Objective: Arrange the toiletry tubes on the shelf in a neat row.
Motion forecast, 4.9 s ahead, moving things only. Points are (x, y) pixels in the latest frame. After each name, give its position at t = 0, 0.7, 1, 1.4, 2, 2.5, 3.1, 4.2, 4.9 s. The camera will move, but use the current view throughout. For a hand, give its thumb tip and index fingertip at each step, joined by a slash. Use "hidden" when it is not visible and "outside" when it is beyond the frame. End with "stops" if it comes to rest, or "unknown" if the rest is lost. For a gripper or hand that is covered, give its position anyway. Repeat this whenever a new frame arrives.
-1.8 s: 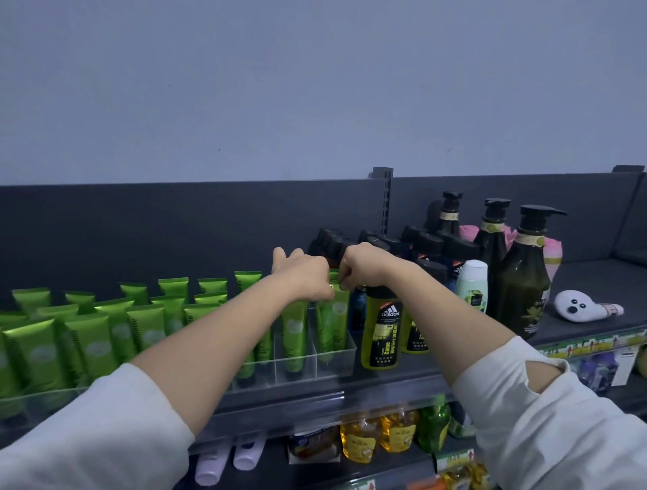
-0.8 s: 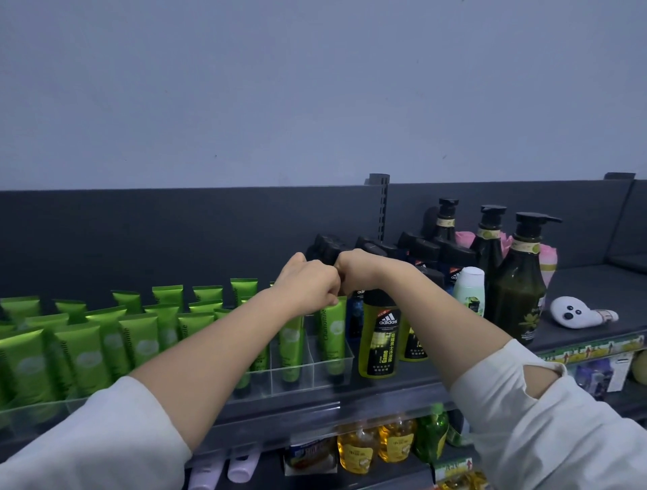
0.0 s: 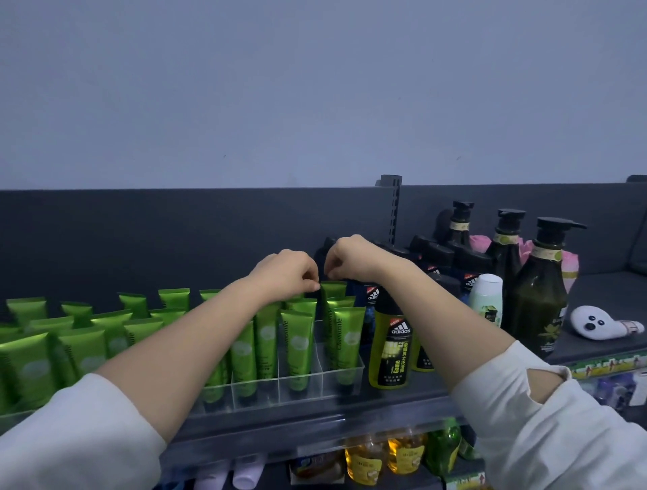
left hand: (318, 282)/(317, 284) (316, 285)/(315, 286) (312, 286)/(310, 288) (296, 294)/(299, 295) (288, 291)/(298, 302) (298, 294)/(296, 297) (265, 280)/(265, 284) (259, 316)/(261, 311) (253, 317)/(257, 313)
right hand: (332, 275)/(326, 275) (338, 288)/(329, 284) (337, 291)/(328, 285) (303, 296)/(302, 293) (304, 316)/(301, 311) (305, 316)/(303, 308) (293, 283)/(288, 283) (260, 306)/(256, 309) (261, 304)/(253, 313)

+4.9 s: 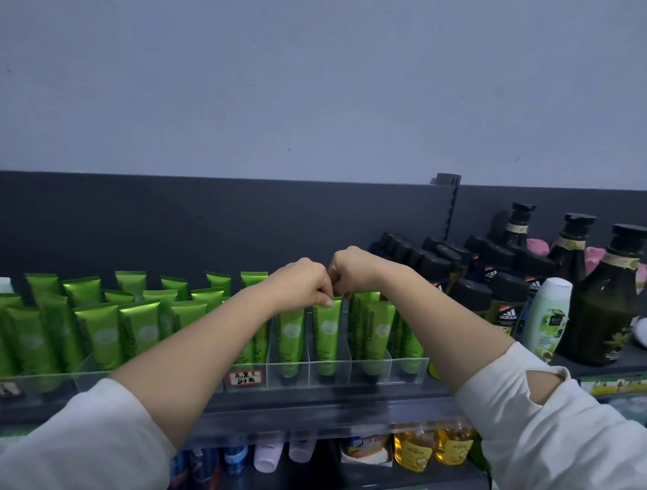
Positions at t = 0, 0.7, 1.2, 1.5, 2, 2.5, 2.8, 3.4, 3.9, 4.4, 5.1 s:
left hand: (331, 303)/(332, 300) (336, 307)/(334, 302) (318, 261)/(320, 263) (312, 270)/(316, 269) (314, 271)/(314, 271) (309, 270)/(310, 268) (309, 272)/(311, 270) (305, 268)/(308, 267) (295, 292)/(286, 290) (295, 305)/(291, 301) (295, 303)/(286, 302)
right hand: (337, 291)/(330, 299) (329, 285)/(339, 291) (332, 273)/(323, 265) (329, 279)/(321, 274) (336, 281)/(331, 281) (329, 282)/(328, 280) (323, 285)/(323, 280) (319, 280)/(316, 272) (290, 278)/(286, 278) (297, 291)/(292, 298) (292, 294)/(289, 296)

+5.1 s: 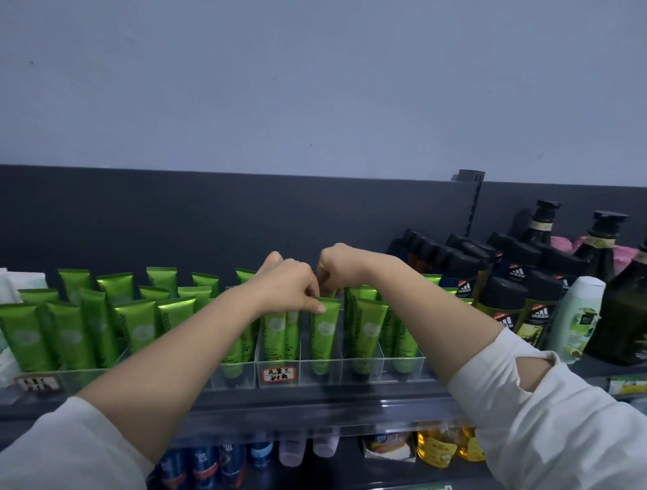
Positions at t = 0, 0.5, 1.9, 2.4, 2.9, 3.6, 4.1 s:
left hand: (329, 301)/(318, 299) (302, 255)/(296, 263) (267, 274)/(266, 276) (263, 263)/(268, 265) (276, 283)/(273, 284) (276, 283)/(273, 284) (233, 273)/(229, 277)
right hand: (324, 291)/(319, 294) (311, 261)/(314, 268) (275, 285)/(277, 287) (287, 263)/(280, 263) (281, 281)/(280, 277) (280, 283)/(278, 276) (239, 274)/(237, 269)

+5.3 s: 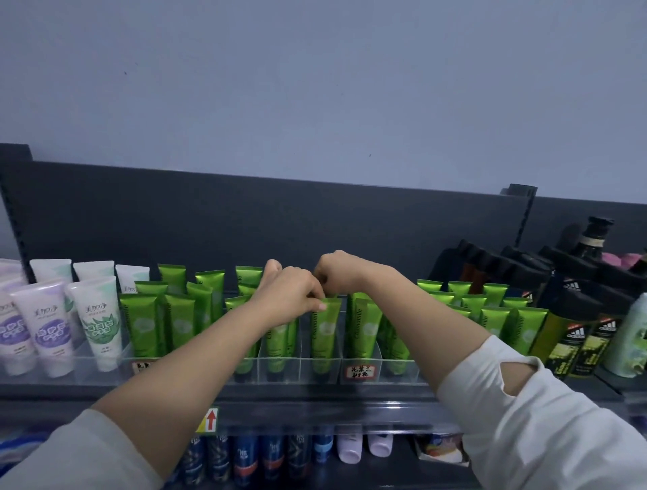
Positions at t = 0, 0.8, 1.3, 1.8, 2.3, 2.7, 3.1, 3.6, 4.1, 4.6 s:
green tube: (276, 343) (276, 343) (276, 343) (276, 343) (276, 343) (281, 331) stops
left hand: (327, 297)/(325, 296) (302, 267)/(302, 263) (302, 274)/(305, 266) (298, 275)/(304, 269) (291, 271)/(294, 270) (288, 300)/(282, 298) (290, 295)/(289, 293) (272, 258)/(274, 262) (268, 268)/(272, 269) (261, 267)/(261, 271)
right hand: (321, 289)/(323, 294) (319, 263)/(316, 264) (332, 278)/(330, 280) (330, 282)/(331, 282) (321, 277)/(322, 276) (283, 291)/(283, 290) (289, 290)/(284, 294) (291, 262)/(289, 264) (288, 283)/(284, 276) (284, 274)/(281, 271)

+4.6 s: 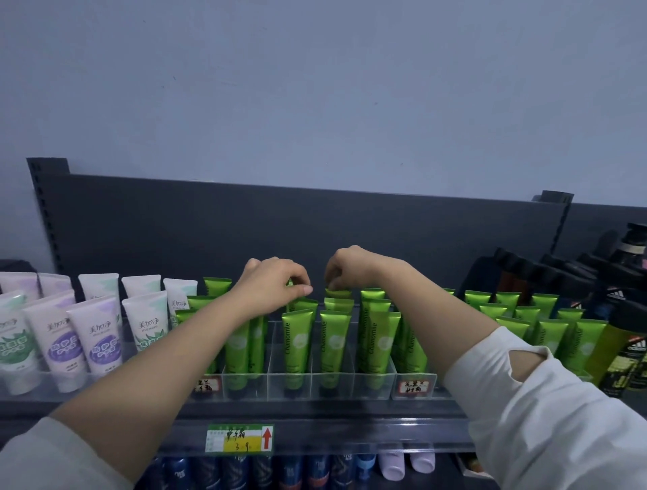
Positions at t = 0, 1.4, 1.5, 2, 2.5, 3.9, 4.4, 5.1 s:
left hand: (313, 280)/(311, 284) (297, 310)/(296, 306) (297, 313)/(295, 305) (297, 305)/(297, 303) (300, 310)/(295, 306) (291, 299)/(293, 296) (278, 280)/(281, 281) (239, 316)/(241, 308)
right hand: (330, 286)/(326, 283) (290, 299)/(297, 301) (287, 286)/(297, 291) (290, 289)/(298, 292) (289, 274)/(289, 274) (306, 294)/(307, 294) (288, 275)/(287, 274) (247, 303)/(248, 304)

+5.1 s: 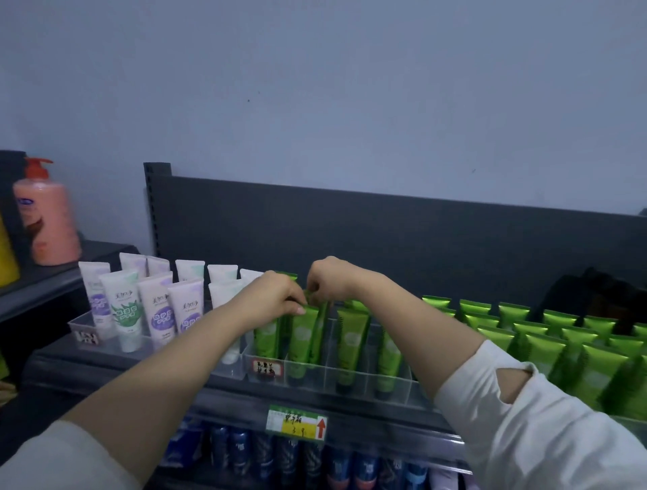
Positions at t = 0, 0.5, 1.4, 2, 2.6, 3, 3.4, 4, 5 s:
left hand: (304, 309)/(306, 303) (309, 308)/(312, 303) (294, 282)/(301, 277) (292, 284)/(296, 284) (270, 302)/(272, 298) (269, 302)/(275, 297) (269, 293)/(270, 295) (270, 276)/(271, 278) (273, 275)/(277, 275)
right hand: (311, 299)/(312, 299) (315, 296)/(309, 299) (312, 275)/(311, 278) (310, 287)/(314, 287) (284, 280)/(286, 280) (280, 293)/(285, 296) (275, 288)/(284, 293) (289, 281)/(288, 278) (285, 284)/(287, 281)

